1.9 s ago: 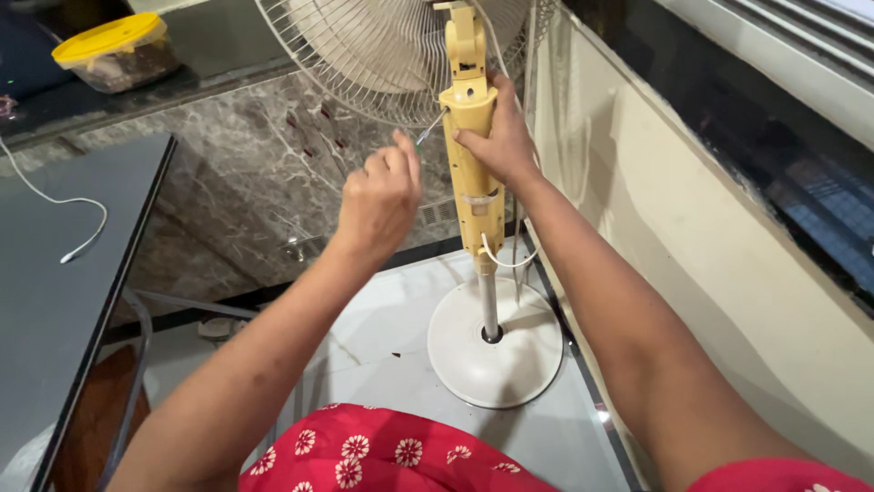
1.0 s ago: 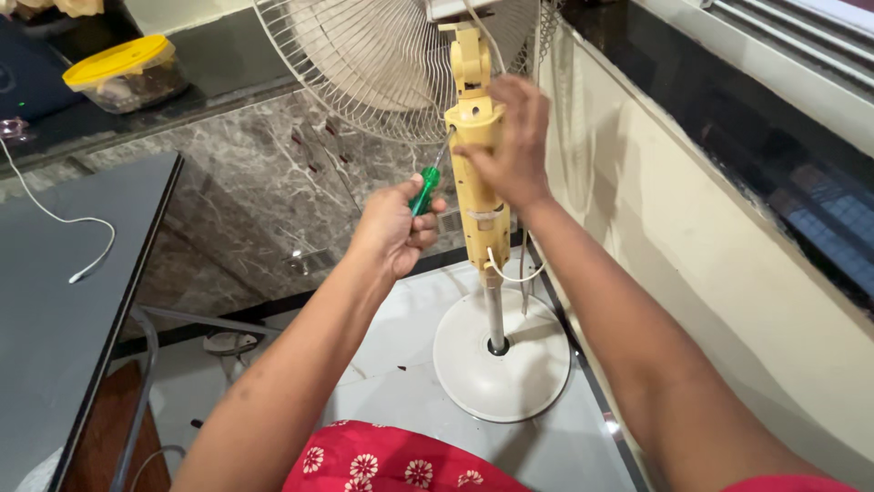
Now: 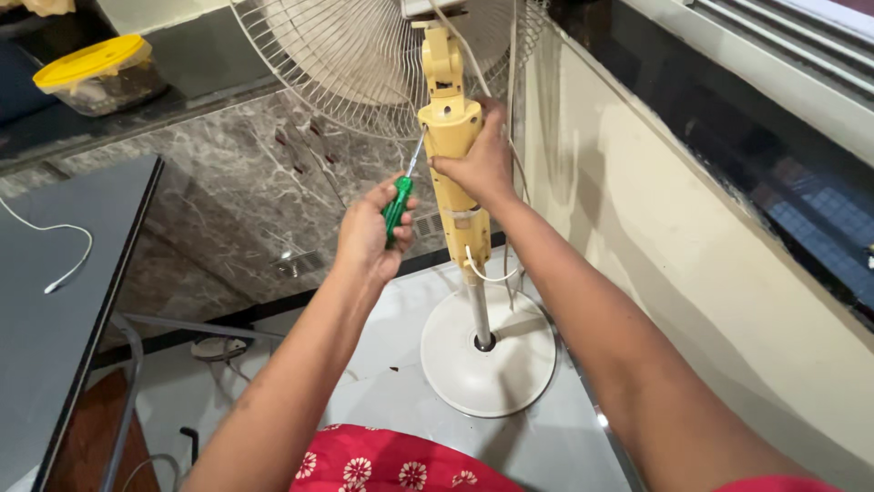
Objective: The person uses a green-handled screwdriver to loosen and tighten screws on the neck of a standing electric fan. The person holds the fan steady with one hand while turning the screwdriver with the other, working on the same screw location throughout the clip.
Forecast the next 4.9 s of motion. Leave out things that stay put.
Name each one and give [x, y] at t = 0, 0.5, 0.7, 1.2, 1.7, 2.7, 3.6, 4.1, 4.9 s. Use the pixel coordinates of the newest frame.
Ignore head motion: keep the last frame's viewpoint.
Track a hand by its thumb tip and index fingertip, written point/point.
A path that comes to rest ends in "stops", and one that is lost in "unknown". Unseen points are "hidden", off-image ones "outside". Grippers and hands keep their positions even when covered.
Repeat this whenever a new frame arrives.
green-handled screwdriver: [403, 187] [426, 184] [433, 188] [421, 182] [426, 151] [409, 178] [426, 156] [423, 181] [414, 170]
left hand: [390, 188]/[404, 173] [417, 184]/[423, 167] [424, 192]/[431, 172] [414, 184]/[424, 167] [411, 187]/[404, 166] [397, 174]/[417, 189] [422, 208]/[417, 168] [418, 179]/[431, 176] [409, 163]/[421, 147]
right hand: [434, 162]/[480, 102] [448, 177]/[452, 129] [467, 182]/[454, 135] [443, 152]/[482, 89] [440, 144]/[482, 101] [437, 146]/[484, 89] [440, 149]/[481, 109] stops

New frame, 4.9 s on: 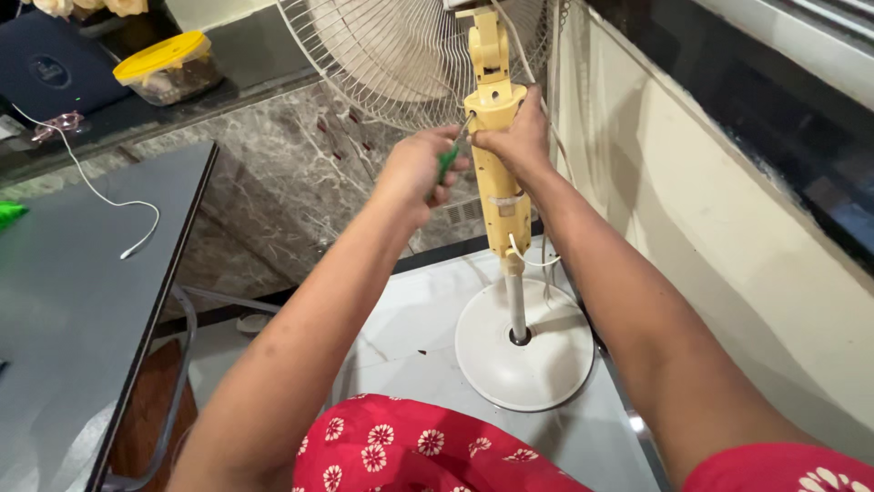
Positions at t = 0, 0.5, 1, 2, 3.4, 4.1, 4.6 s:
green-handled screwdriver: [451, 154] [459, 166] [465, 154] [479, 124] [483, 129] [454, 206] [421, 185]
white and yellow standing fan: [500, 157] [496, 161] [495, 160] [491, 161] [477, 172] [473, 159] [460, 147]
left hand: [447, 147]/[458, 132] [456, 168]/[464, 159] [446, 177]/[447, 130] [483, 165]/[464, 144] [525, 167]/[512, 138] [466, 232]/[465, 195] [436, 202]/[429, 166]
right hand: [476, 136]/[513, 96] [472, 139]/[511, 94] [470, 139]/[512, 97] [469, 135]/[506, 104] [463, 150]/[508, 105] [448, 144]/[492, 100] [442, 131]/[481, 110]

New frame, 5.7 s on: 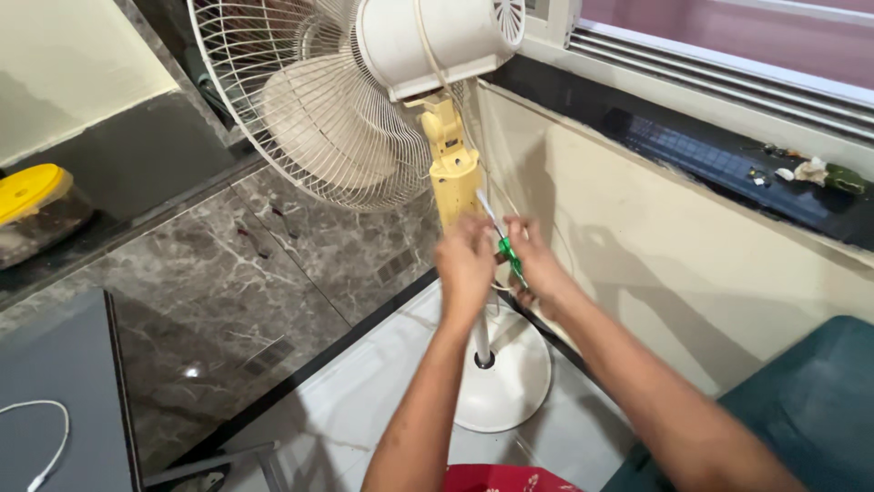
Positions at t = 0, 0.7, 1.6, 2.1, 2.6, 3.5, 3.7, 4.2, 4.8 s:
green-handled screwdriver: [504, 245] [538, 194] [518, 185] [519, 183] [519, 184] [522, 181] [518, 180] [501, 191] [502, 192]
white and yellow standing fan: [459, 202] [452, 208] [458, 213] [465, 209] [468, 206] [460, 214] [460, 212] [454, 220] [446, 221]
left hand: [487, 226]/[486, 216] [473, 193]/[434, 178] [479, 204]/[435, 198] [439, 94]/[445, 84] outside [480, 182]/[433, 183] [488, 195]/[453, 189] [478, 211]/[457, 197] [469, 213]/[448, 202]
right hand: [510, 226]/[504, 225] [547, 207]/[534, 192] [529, 196]/[514, 178] [531, 196]/[515, 180] [525, 200]/[517, 181] [530, 191]/[522, 177] [526, 192]/[516, 175] [513, 188]/[504, 192] [509, 206]/[502, 182]

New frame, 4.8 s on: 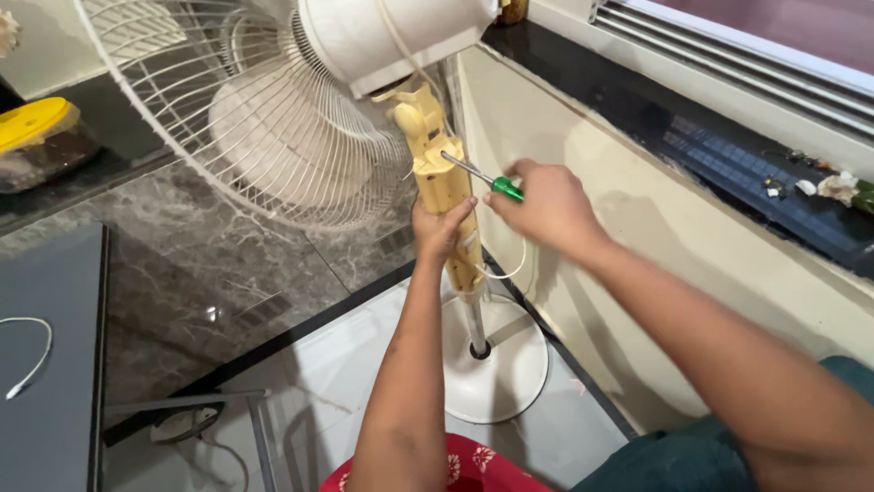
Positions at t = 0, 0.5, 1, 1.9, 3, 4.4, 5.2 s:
green-handled screwdriver: [497, 183] [481, 172] [496, 183] [476, 164] [499, 169] [503, 167] [494, 167]
right hand: [502, 200]/[500, 172] [512, 196]/[498, 168] [503, 177]/[517, 190] [511, 173]/[504, 156] [515, 174]/[523, 175] [505, 174]/[513, 156] [508, 171]/[510, 166]

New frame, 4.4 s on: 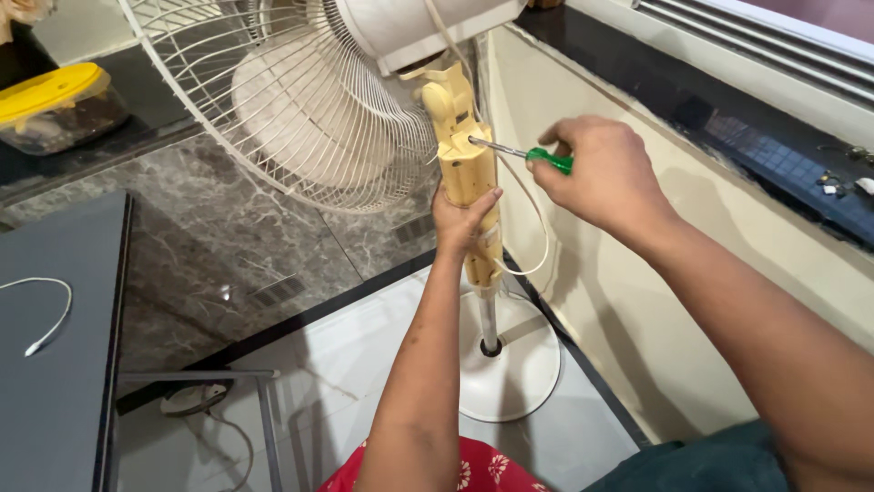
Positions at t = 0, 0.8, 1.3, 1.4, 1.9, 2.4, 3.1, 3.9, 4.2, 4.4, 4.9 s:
right hand: [535, 163]/[544, 145] [539, 159]/[542, 154] [523, 172]/[544, 151] [533, 164]/[557, 161] [544, 162]/[556, 152] [537, 176]/[556, 156] [545, 166]/[563, 162] [552, 168]/[567, 170] [546, 175]/[553, 156] [528, 184]/[566, 176] [541, 173]/[560, 161]

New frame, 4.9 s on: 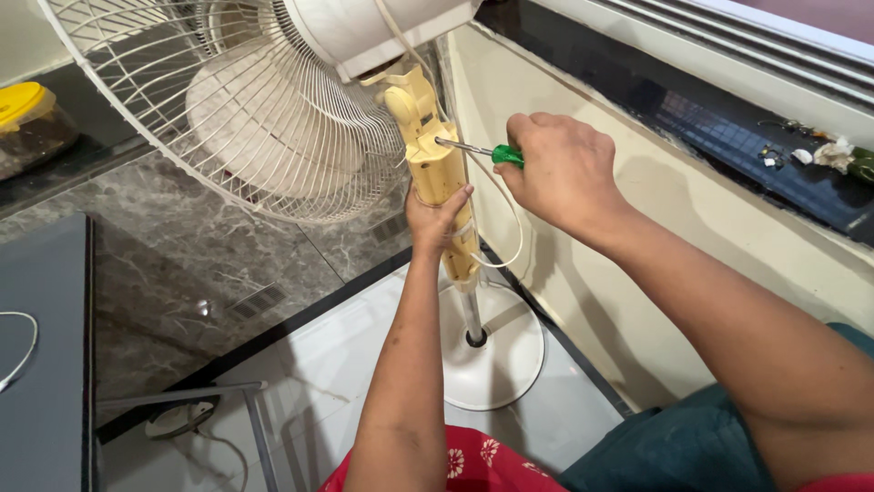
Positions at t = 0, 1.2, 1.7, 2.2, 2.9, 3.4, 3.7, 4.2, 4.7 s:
right hand: [502, 165]/[520, 152] [515, 169]/[518, 149] [502, 149]/[532, 167] [514, 162]/[525, 146] [507, 159]/[518, 143] [520, 175]/[521, 140] [503, 171]/[522, 158] [514, 155]/[507, 146] [491, 156]/[513, 131]

